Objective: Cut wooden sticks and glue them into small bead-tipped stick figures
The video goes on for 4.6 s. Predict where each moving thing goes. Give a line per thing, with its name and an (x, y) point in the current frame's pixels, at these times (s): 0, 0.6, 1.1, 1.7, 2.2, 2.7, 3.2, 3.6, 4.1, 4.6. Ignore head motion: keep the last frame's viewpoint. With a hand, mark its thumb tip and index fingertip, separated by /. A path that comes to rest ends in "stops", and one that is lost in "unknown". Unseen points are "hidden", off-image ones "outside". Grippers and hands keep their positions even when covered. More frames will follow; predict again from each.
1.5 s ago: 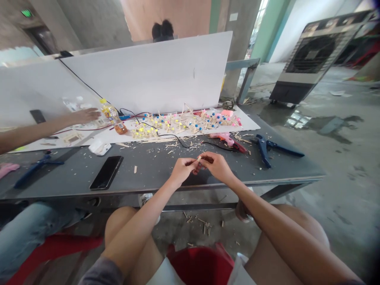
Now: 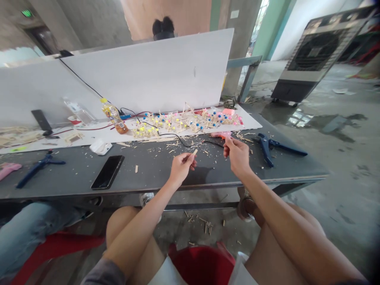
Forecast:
flat wooden stick: (194, 154) (197, 158) (199, 159) (198, 157) (197, 162) (194, 167) stops
left hand: (196, 154)/(197, 158) (201, 160)/(202, 161) (200, 161)/(202, 163) (202, 159)/(201, 166) (199, 165)/(201, 171) (196, 169)/(196, 163) (195, 168)/(198, 170) (195, 168)/(198, 171) (194, 169)/(198, 173) (193, 166)/(195, 170)
right hand: (223, 140)/(222, 144) (200, 157)/(197, 156) (204, 156)/(202, 158) (201, 158)/(201, 157) (198, 160)/(197, 163) (200, 165)/(199, 168) (202, 168)/(199, 170) (204, 169)/(201, 171) (203, 168)/(201, 171) (201, 167)/(198, 168)

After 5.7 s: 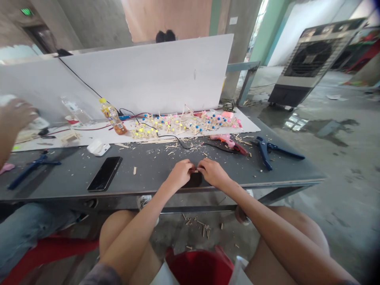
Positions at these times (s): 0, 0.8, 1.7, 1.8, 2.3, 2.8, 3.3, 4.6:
flat wooden stick: (195, 171) (194, 170) (194, 169) (194, 169) (195, 169) (194, 163) (199, 162) (197, 161)
left hand: (190, 170)/(195, 173) (190, 170)/(194, 173) (190, 171)/(193, 174) (189, 171)/(193, 174) (188, 171)/(193, 172) (196, 165)/(198, 166) (202, 164)/(203, 163) (200, 164)/(200, 160)
right hand: (199, 168)/(198, 170) (200, 170)/(197, 172) (201, 168)/(196, 172) (201, 168)/(196, 172) (204, 164)/(201, 166) (200, 162)/(197, 163) (203, 156)/(201, 160) (200, 160)/(198, 161)

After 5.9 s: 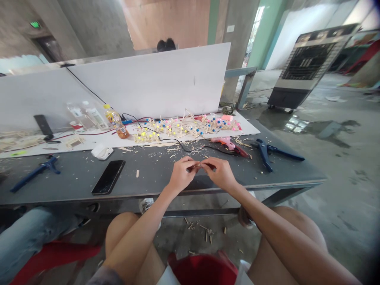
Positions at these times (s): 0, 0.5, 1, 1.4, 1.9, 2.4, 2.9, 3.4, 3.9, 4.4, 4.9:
flat wooden stick: (198, 165) (197, 166) (198, 163) (196, 161) (194, 161) (196, 163) (194, 164) (191, 166) (189, 174) stops
left hand: (201, 166)/(203, 165) (202, 168)/(202, 167) (202, 165)/(203, 164) (198, 164)/(200, 163) (195, 159)/(195, 156) (199, 162)/(197, 157) (199, 164)/(198, 159) (195, 168)/(196, 161) (186, 172)/(192, 171) (193, 173)/(188, 169) (192, 173)/(189, 173)
right hand: (202, 164)/(200, 166) (203, 166)/(200, 168) (207, 160)/(205, 162) (211, 158)/(214, 166) (204, 163)/(200, 158) (196, 169)/(195, 161) (198, 171)/(194, 164) (199, 173)/(192, 163) (207, 166)/(201, 160) (213, 165)/(210, 165) (213, 166)/(212, 169)

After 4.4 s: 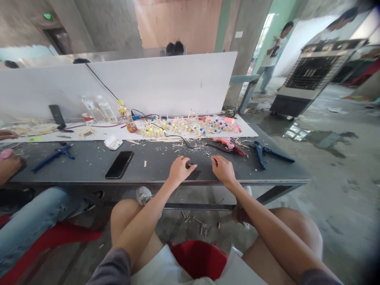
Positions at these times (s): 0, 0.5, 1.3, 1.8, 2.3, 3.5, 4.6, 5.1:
flat wooden stick: (191, 165) (191, 165) (194, 162) (192, 159) (191, 157) (173, 141) (167, 154) (170, 153)
blue cutting pliers: (265, 152) (265, 152) (265, 152) (265, 152) (265, 152) (265, 152) (266, 147) (245, 140)
left hand: (196, 165)/(192, 162) (195, 165)/(192, 165) (194, 163)/(197, 159) (191, 161)/(196, 158) (191, 160)/(195, 159) (174, 139)/(174, 137) (165, 153)/(165, 156) (171, 155)/(171, 153)
right hand: (214, 160)/(211, 160) (214, 161)/(213, 163) (212, 159)/(210, 160) (211, 158)/(209, 160) (213, 158)/(210, 161) (264, 161)/(266, 158) (265, 153)/(271, 153) (235, 149)/(239, 155)

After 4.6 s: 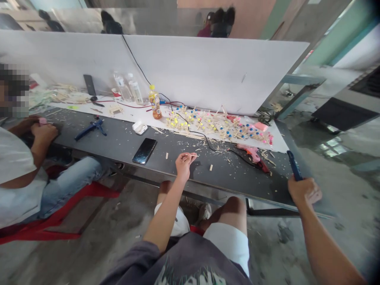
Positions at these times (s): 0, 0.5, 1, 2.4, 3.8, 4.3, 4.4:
flat wooden stick: (192, 155) (194, 155) (197, 159) (207, 159) (208, 162) (208, 161) (208, 159)
blue cutting pliers: (296, 169) (278, 160) (239, 159) (213, 164) (211, 165) (210, 164) (209, 162)
left hand: (191, 155)/(189, 156) (196, 158)/(195, 153) (198, 160)/(200, 158) (208, 160)/(207, 160) (209, 163)/(205, 168) stops
right hand: (292, 176)/(299, 177) (263, 167)/(265, 173) (231, 165)/(232, 174) (210, 171)/(209, 175) stops

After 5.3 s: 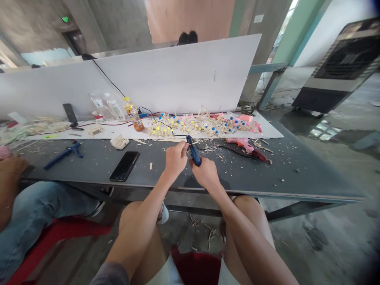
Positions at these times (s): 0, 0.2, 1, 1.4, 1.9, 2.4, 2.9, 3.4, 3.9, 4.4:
flat wooden stick: (188, 146) (189, 145) (192, 145) (193, 145) (194, 146) (194, 147) (192, 148) (194, 148) (194, 150) (193, 152)
blue cutting pliers: (194, 150) (195, 151) (196, 151) (198, 152) (198, 153) (197, 154) (196, 154) (197, 155) stops
left hand: (187, 144)/(187, 152) (188, 143)/(187, 153) (192, 142)/(188, 152) (192, 144)/(189, 153) (190, 147)/(189, 156) (194, 148)/(189, 155) (189, 149)/(186, 156) (187, 152)/(188, 158) (189, 152)/(188, 160) (191, 155)/(188, 161)
right hand: (191, 160)/(193, 167) (192, 159)/(194, 167) (195, 160)/(198, 165) (198, 160)/(201, 166) (197, 161)/(200, 167) (197, 162)/(201, 167) (195, 163)/(197, 170) (196, 164)/(198, 171) (198, 165)/(202, 172) (198, 166)/(203, 172)

